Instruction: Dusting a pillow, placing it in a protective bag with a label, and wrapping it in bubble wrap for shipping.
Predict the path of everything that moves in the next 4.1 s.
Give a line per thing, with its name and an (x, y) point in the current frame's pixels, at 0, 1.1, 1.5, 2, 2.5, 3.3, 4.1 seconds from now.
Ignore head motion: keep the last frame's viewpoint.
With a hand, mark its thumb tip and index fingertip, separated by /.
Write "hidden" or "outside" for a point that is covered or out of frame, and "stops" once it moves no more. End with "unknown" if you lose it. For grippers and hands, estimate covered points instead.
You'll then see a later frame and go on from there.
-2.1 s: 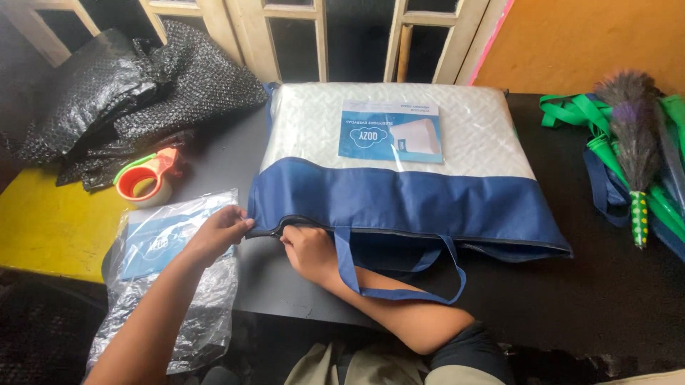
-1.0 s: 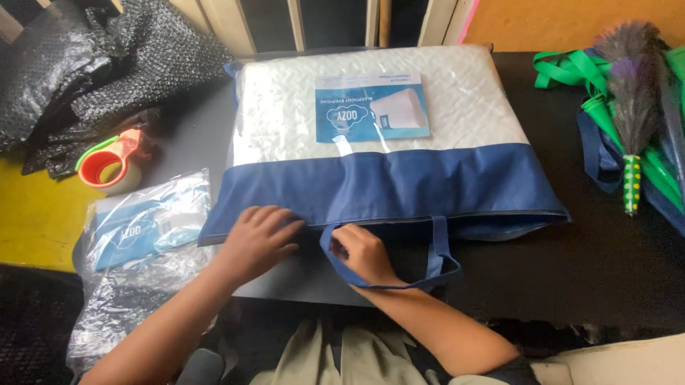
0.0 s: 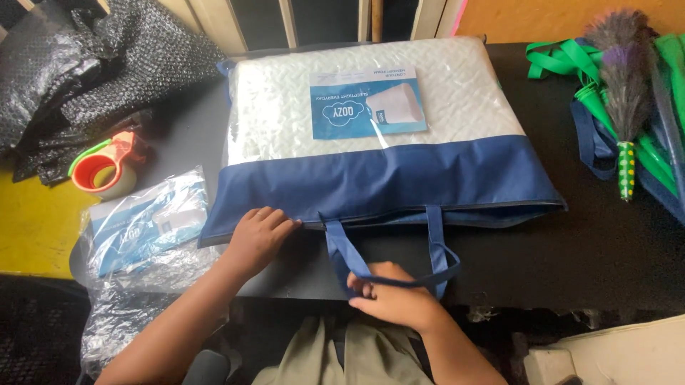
blue zip bag with white pillow: (369, 137) (368, 139) (355, 145) (352, 148) (352, 157) stops
feather duster with green handle: (625, 94) (625, 94) (625, 94) (625, 94) (630, 86) (385, 57) (348, 77)
left hand: (285, 226)/(295, 223) (280, 228)/(280, 235) (254, 223)/(255, 227) (261, 241)/(260, 233) (293, 180)/(276, 149) (274, 181)/(240, 158) (271, 181)/(242, 157)
right hand: (356, 294)/(349, 288) (379, 238)/(384, 242) (462, 235)/(465, 239) (610, 213)/(612, 209) (597, 157)/(624, 165) (445, 117)/(447, 104) (449, 120)/(451, 113)

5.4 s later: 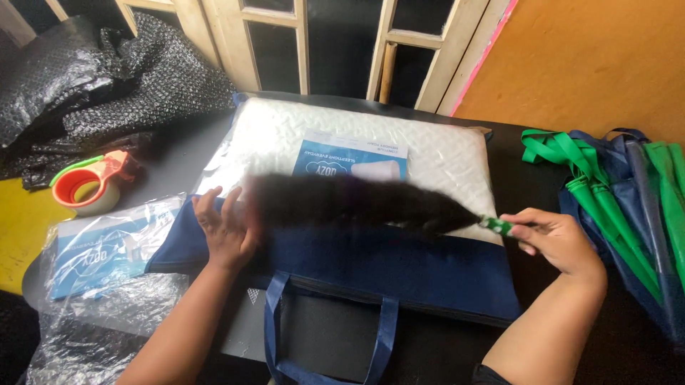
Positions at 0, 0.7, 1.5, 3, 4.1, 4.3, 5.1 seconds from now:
blue zip bag with white pillow: (348, 209) (348, 209) (348, 209) (368, 215) (343, 207) (332, 206) (332, 206)
feather duster with green handle: (375, 205) (453, 195) (499, 153) outside outside (678, 230) (200, 178)
left hand: (259, 221)/(240, 193) (258, 216)/(244, 192) (256, 216)/(245, 196) (209, 237)/(204, 216) (198, 193)/(192, 182) (185, 188)/(202, 189) (184, 190)/(195, 178)
right hand: (512, 228)/(503, 217) (566, 250)/(559, 242) (587, 246)/(587, 238) (550, 256)/(532, 260) (520, 239)/(528, 228) (599, 274)/(653, 283) (430, 199)/(426, 185)

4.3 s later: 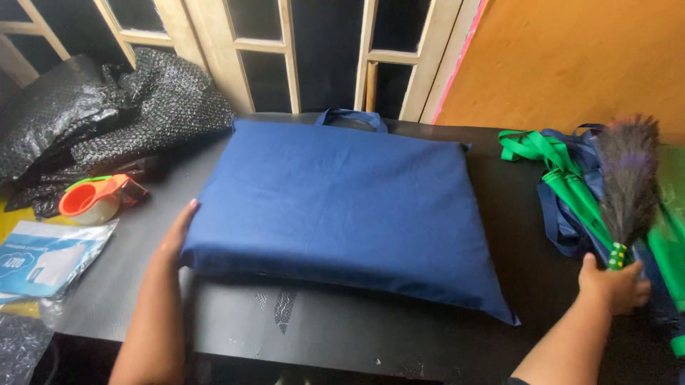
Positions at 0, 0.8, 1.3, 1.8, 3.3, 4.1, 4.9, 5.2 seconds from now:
feather duster with green handle: (627, 195) (284, 177) (291, 176) (298, 164) (355, 209) (461, 150) (448, 145) (398, 215)
left hand: (196, 202)/(210, 203) (194, 205)/(202, 194) (199, 208)/(211, 200) (196, 209)/(205, 208) (182, 210)/(167, 229) (182, 209)/(165, 230) (182, 209)/(165, 228) (180, 214)/(165, 229)
right hand: (582, 253)/(630, 257) (422, 194)/(417, 182) (426, 193)/(424, 183) (426, 195)/(422, 183) (490, 211)/(478, 204) (553, 215)/(549, 212) (552, 216)/(544, 212) (533, 230)/(521, 228)

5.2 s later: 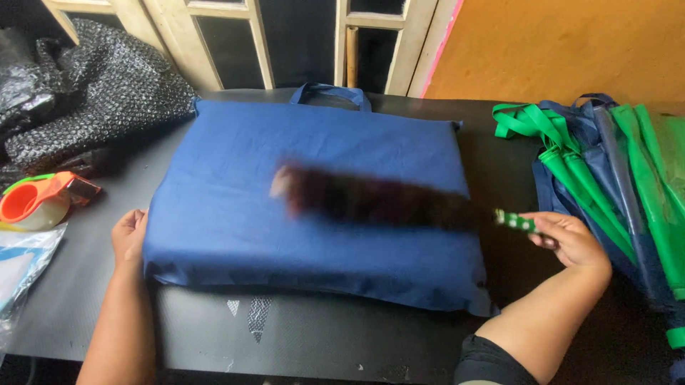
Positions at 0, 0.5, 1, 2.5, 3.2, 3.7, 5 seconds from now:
blue zip bag with white pillow: (316, 198) (316, 198) (453, 193) hidden (591, 198) stops
feather duster with green handle: (391, 203) (483, 140) (498, 132) stops
black bubble wrap sheet: (24, 96) (24, 96) hidden outside (262, 149) (341, 200) (326, 177)
left hand: (150, 213)/(134, 231) (125, 209)/(146, 210) (281, 252)/(278, 237) (15, 127)/(21, 121) (281, 248)/(273, 226) (344, 264)/(350, 229) (234, 229)/(238, 215)
right hand: (535, 220)/(521, 216) (519, 211)/(517, 209) (561, 232)/(586, 210) (388, 240)/(416, 211) (375, 243)/(394, 203) (404, 244)/(405, 229) (441, 214)/(448, 219)

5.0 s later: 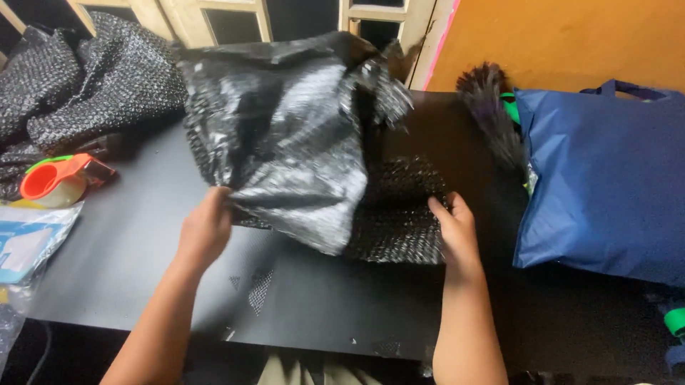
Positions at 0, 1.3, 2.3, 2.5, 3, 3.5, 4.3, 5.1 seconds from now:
blue zip bag with white pillow: (610, 182) (610, 182) (610, 182) (610, 182) (610, 182) (610, 182) (614, 141) (442, 174)
black bubble wrap sheet: (310, 155) (235, 179) (348, 201) (287, 142) (264, 167) (253, 205) (297, 206) (190, 203)
left hand: (228, 207)/(232, 195) (44, 217)/(23, 223) (147, 187)/(151, 178) (53, 141)/(58, 134) unknown
right hand: (425, 194)/(432, 199) (479, 207)/(501, 194) (417, 220)/(449, 205) (442, 218)/(453, 208) (434, 225)/(459, 208) (464, 217)/(491, 201) (648, 153)/(656, 158) (393, 218)/(396, 213)

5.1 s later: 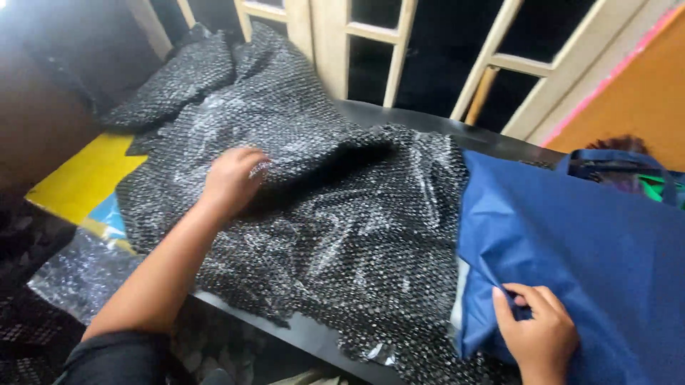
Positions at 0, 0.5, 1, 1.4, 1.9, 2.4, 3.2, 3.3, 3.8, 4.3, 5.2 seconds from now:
blue zip bag with white pillow: (589, 267) (559, 255) (551, 251) (564, 232) (622, 281) (568, 232) (348, 226) (342, 224) (374, 235) (502, 277) (456, 258)
black bubble wrap sheet: (305, 219) (297, 211) (272, 201) (268, 205) (268, 205) (268, 205) (347, 337) (343, 335) outside (328, 326) (257, 237)
left hand: (266, 171)/(267, 161) (209, 123)/(186, 113) (114, 120)/(96, 111) (265, 142)/(253, 128) (467, 281)/(440, 228) (324, 236)/(327, 186) (210, 213)/(195, 196) (212, 213)/(196, 193) (244, 224)/(230, 199) (349, 252)/(326, 217) (193, 230)/(154, 221)
right hand: (502, 289)/(505, 285) (506, 293)/(512, 290) (508, 291)/(509, 293) (496, 256)/(497, 261) unknown

